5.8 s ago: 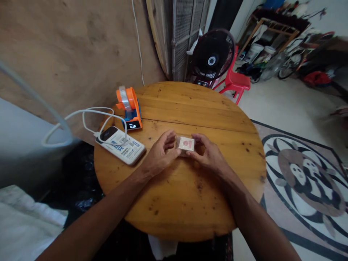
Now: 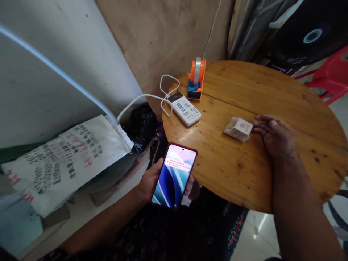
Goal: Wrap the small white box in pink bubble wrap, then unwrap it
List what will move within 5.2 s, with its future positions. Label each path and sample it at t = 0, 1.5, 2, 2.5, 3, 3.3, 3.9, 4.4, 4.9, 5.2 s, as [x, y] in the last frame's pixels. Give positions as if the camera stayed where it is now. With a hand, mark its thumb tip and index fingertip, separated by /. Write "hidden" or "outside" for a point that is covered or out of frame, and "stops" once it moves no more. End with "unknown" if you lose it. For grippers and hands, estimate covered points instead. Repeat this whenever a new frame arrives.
smartphone in red case: [174, 176] [118, 158] [107, 157] [92, 156] hidden hidden hidden hidden hidden hidden
left hand: [166, 156]/[191, 163] [108, 150]/[129, 148] unknown
right hand: [269, 122]/[265, 118] [269, 123]/[263, 118] [268, 123]/[265, 117] [271, 122]/[267, 118] [258, 132]/[258, 119] [243, 139]/[251, 116] [246, 140]/[255, 118] [243, 137]/[250, 118] [250, 133]/[254, 124] [251, 128]/[251, 125]

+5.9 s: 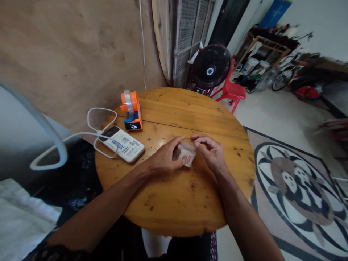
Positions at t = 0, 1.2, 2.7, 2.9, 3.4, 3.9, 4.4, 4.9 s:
small white box with red logo: [185, 157] [180, 175] [181, 162] [180, 160] [182, 156] stops
pink bubble wrap sheet: [185, 152] [190, 160] [186, 150] [185, 151] [186, 146] [190, 147] [191, 147] [189, 144]
left hand: [184, 161]/[186, 137] [187, 154]/[189, 138] [183, 155]/[185, 133] [183, 148]/[182, 132] [184, 146]/[180, 131] [186, 149]/[182, 132] [172, 138]/[171, 139] [165, 132]/[162, 129]
right hand: [196, 143]/[195, 145] [214, 133]/[215, 135] [201, 139]/[200, 142] [205, 137]/[205, 140] [206, 136]/[206, 138] [211, 133]/[210, 137] [215, 131]/[214, 135] [217, 130]/[217, 132]

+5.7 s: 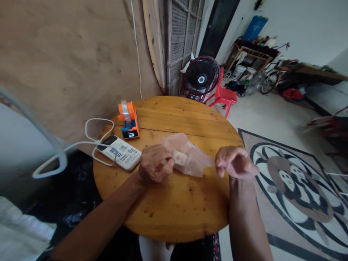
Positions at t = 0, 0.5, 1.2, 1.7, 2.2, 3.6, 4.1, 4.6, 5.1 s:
small white box with red logo: [180, 159] [180, 159] [179, 159] [180, 159] [181, 158] hidden [223, 159] stops
pink bubble wrap sheet: [186, 154] [186, 149] [184, 154] [183, 158] [178, 165] [181, 161] [178, 159] [178, 158] [177, 156]
left hand: [172, 159]/[174, 160] [176, 152]/[172, 142] [169, 158]/[176, 148] [173, 165]/[181, 139] [181, 165]/[184, 141] [175, 168]/[181, 140] [173, 167]/[182, 140] [172, 157]/[178, 143] [174, 158]/[177, 148]
right hand: [244, 164]/[226, 160] [196, 154]/[190, 143] [195, 149]/[191, 140] [190, 153]/[184, 140] [190, 152]/[184, 140] unknown

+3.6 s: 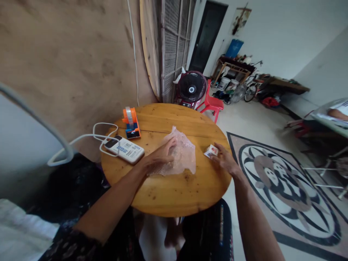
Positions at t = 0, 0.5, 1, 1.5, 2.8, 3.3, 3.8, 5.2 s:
left hand: [172, 159]/[176, 137] [170, 159]/[177, 137] [169, 152]/[174, 140] [171, 153]/[173, 145] stops

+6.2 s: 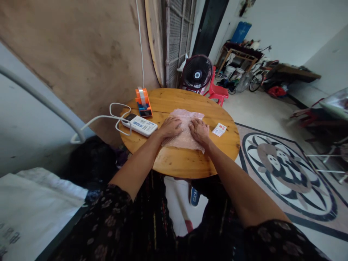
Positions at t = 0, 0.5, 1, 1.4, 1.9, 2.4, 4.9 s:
small white box with red logo: [220, 130] [220, 130] [220, 130] [220, 130] [220, 130] [220, 130] [186, 127]
left hand: [182, 129]/[182, 125] [182, 129]/[183, 125] [183, 129]/[182, 124] [182, 131]/[182, 126] [184, 132]/[186, 127] [185, 136]/[185, 125] [181, 135]/[185, 117]
right hand: [190, 124]/[191, 122] [190, 125]/[190, 122] [190, 124]/[191, 121] [190, 126]/[191, 121] [191, 125]/[192, 121] [188, 130]/[186, 125] [186, 133]/[182, 123]

